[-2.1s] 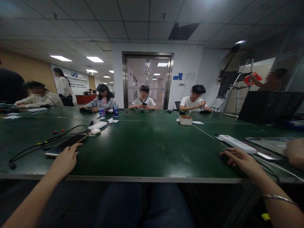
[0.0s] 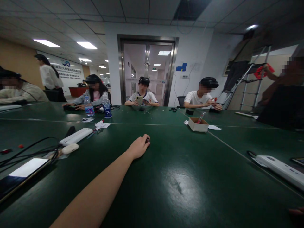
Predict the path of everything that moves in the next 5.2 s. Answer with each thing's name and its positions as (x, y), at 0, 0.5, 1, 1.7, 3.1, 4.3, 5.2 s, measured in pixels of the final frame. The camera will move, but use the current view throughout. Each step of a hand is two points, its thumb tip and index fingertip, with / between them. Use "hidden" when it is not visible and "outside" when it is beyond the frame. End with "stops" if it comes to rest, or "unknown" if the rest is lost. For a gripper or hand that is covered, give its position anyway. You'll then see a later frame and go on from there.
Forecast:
small black USB adapter: (146, 142) (151, 136) stops
left hand: (150, 143)/(149, 140) (154, 140)/(152, 138) (149, 133)/(148, 134) (149, 133)/(149, 133) (147, 131)/(145, 140) (146, 132)/(146, 132) (146, 133)/(147, 133)

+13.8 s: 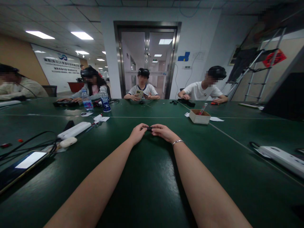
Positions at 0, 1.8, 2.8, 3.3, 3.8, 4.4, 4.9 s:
small black USB adapter: (150, 129) (230, 171) (155, 132) stops
right hand: (152, 131)/(151, 127) (224, 174)/(217, 170) (150, 132)/(151, 134) (150, 132)/(151, 134) (151, 136)/(151, 133) stops

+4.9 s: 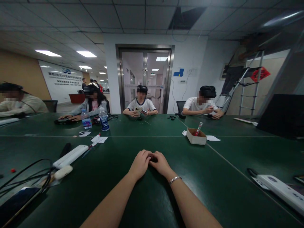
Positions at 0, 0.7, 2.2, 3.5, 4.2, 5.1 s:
small black USB adapter: (153, 158) (153, 160) (153, 158) (150, 153) stops
left hand: (149, 157)/(153, 156) (148, 158)/(150, 158) (146, 155)/(146, 155) (146, 151)/(148, 152) (146, 152)/(146, 154) (146, 151)/(145, 157)
right hand: (149, 161)/(148, 159) (151, 162)/(148, 158) (149, 161)/(149, 157) (151, 151)/(150, 152) (151, 151)/(149, 151) (150, 154)/(149, 150)

